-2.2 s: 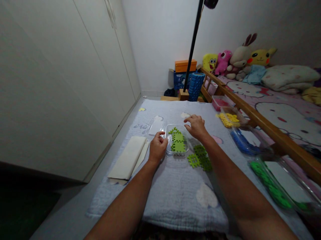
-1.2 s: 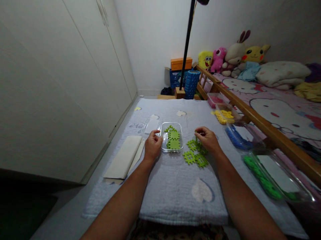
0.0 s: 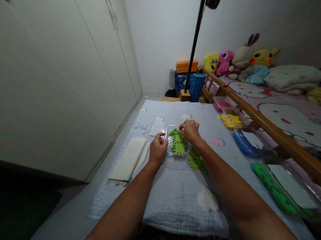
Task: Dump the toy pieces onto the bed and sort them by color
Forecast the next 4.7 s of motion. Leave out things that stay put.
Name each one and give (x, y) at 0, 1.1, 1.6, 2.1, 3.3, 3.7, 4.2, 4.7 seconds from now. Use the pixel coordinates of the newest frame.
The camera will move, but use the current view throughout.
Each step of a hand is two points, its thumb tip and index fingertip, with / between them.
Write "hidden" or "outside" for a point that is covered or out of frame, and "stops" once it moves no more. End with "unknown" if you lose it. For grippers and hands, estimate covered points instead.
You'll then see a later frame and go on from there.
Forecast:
lime green square frame piece: hidden (194, 144) (197, 135) (174, 139) hidden hidden hidden hidden
lime green square frame piece: hidden hidden hidden hidden (198, 140) (173, 143) (173, 146) (173, 146)
right hand: (181, 130)/(179, 131) (194, 148)/(192, 137) (196, 141)/(195, 133) (175, 140)/(171, 136) (197, 146)/(194, 137) (173, 149)/(171, 140) (198, 158)/(193, 148) (197, 164)/(191, 153)

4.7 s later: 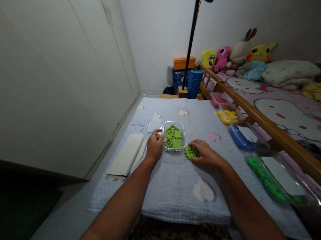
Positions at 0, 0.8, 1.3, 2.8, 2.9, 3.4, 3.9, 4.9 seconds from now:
lime green square piece: (191, 152) (189, 136) (172, 133) hidden hidden hidden hidden hidden
lime green toothed piece: (200, 158) (200, 158) (200, 158) (172, 134) (171, 135) (173, 137) hidden hidden
left hand: (163, 134)/(162, 132) (163, 135)/(163, 132) (163, 134)/(163, 132) (163, 134)/(163, 132) (163, 134)/(163, 132) (162, 134)/(162, 132) (159, 134)/(159, 131) (160, 133)/(151, 125)
right hand: (193, 158)/(188, 149) (188, 142)/(187, 134) (169, 134)/(171, 127) (171, 131)/(170, 134) (169, 131)/(168, 134) (179, 136)/(176, 136) (194, 136)/(192, 136) (196, 135)/(193, 136)

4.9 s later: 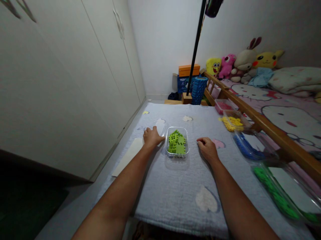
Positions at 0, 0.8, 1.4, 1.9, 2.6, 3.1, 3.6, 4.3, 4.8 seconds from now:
clear lid with white label: (159, 128) (189, 133) (197, 136) (183, 137) (177, 140) stops
left hand: (164, 138)/(156, 130) (189, 155)/(183, 135) (192, 150)/(195, 141) (174, 143)/(173, 141) (166, 147)/(166, 142) (168, 147)/(167, 143) (170, 147)/(167, 142) stops
right hand: (199, 142)/(197, 142) (192, 140)/(189, 134) (194, 140)/(194, 136) (194, 138)/(195, 134) (187, 143)/(189, 137) (185, 146)/(187, 137) (183, 149)/(187, 140) stops

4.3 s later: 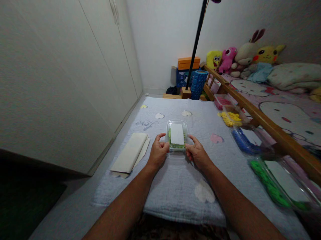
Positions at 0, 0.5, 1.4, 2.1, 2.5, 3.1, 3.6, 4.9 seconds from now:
clear plastic container: (177, 139) (177, 138) (181, 135) (207, 114) (208, 112) (210, 108) (209, 105) (210, 104)
clear lid with white label: (177, 134) (177, 133) (181, 132) (207, 110) (209, 108) (210, 104) (210, 102) (211, 102)
left hand: (170, 142)/(166, 135) (170, 142)/(167, 135) (168, 139)/(166, 135) (179, 132)/(178, 125) (179, 133)/(180, 127) (179, 134)/(181, 128) (179, 134)/(181, 128) (179, 133)/(181, 131)
right hand: (184, 144)/(187, 136) (185, 144)/(187, 136) (189, 140)/(191, 135) (213, 115)/(214, 113) (210, 119)/(212, 114) (206, 117)/(204, 110) (207, 114)/(205, 108) (244, 151)/(245, 145)

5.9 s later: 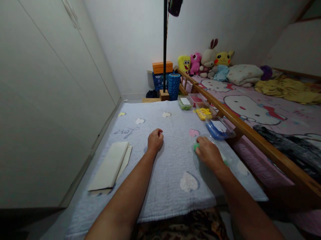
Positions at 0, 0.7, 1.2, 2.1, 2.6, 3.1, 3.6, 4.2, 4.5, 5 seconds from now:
clear plastic container: (212, 154) (172, 134) (170, 133) (168, 131) (169, 135) (168, 134) (168, 134) stops
clear lid with white label: (213, 151) (172, 130) (171, 129) (170, 127) (169, 131) (168, 130) (169, 128) (170, 128) (172, 128) (186, 135)
bunch of bright green flower pieces: (201, 149) (164, 132) (165, 132) (163, 130) (167, 136) (165, 134) (164, 135) (163, 136) (162, 134) (166, 133)
left hand: (160, 135)/(163, 133) (158, 131)/(159, 130) (161, 131)/(160, 130) (166, 135)/(160, 124) (158, 130)/(157, 127) (160, 129)/(157, 127) (158, 128)/(156, 127) (157, 128)/(154, 126) (157, 129)/(153, 126) (162, 133)/(158, 137)
right hand: (200, 146)/(196, 145) (169, 136)/(172, 125) (168, 140)/(171, 131) (169, 135)/(168, 136) (178, 123)/(176, 124) (171, 119)/(170, 119) (173, 116)/(172, 115) (174, 115)/(172, 115) (176, 115)/(176, 113) (192, 128)/(191, 124)

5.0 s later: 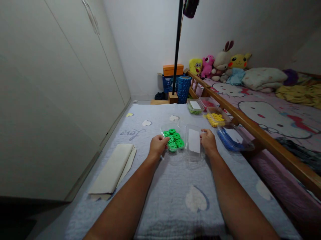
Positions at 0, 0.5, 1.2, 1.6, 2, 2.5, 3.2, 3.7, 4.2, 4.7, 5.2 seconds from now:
clear plastic container: (173, 139) (159, 134) (162, 137) (169, 133) (175, 130) (162, 123) (175, 144) (176, 145) (171, 143) (172, 142) (174, 140)
clear lid with white label: (194, 142) (192, 140) (199, 135) (198, 135) (198, 134) (197, 134) (177, 139) (176, 141) (171, 139) (172, 137) (174, 135)
bunch of bright green flower pieces: (174, 140) (159, 135) (162, 137) (173, 139) (176, 144) stops
left hand: (168, 138)/(165, 142) (156, 129)/(151, 133) (156, 131)/(156, 127) (167, 130)/(168, 129) (178, 133)/(178, 133) (153, 127)/(153, 121) (166, 143)/(163, 143) (168, 147)/(163, 142) (163, 144)/(158, 141) (166, 144)/(161, 144) (168, 148)/(162, 145)
right hand: (202, 135)/(201, 130) (187, 145)/(189, 145) (193, 145)/(194, 147) (192, 145)/(193, 147) (192, 145)/(193, 147) (191, 145)/(192, 148) (172, 158)/(171, 157) (175, 158)/(174, 152) (179, 148)/(180, 143) (182, 147)/(183, 140) (183, 146)/(184, 140)

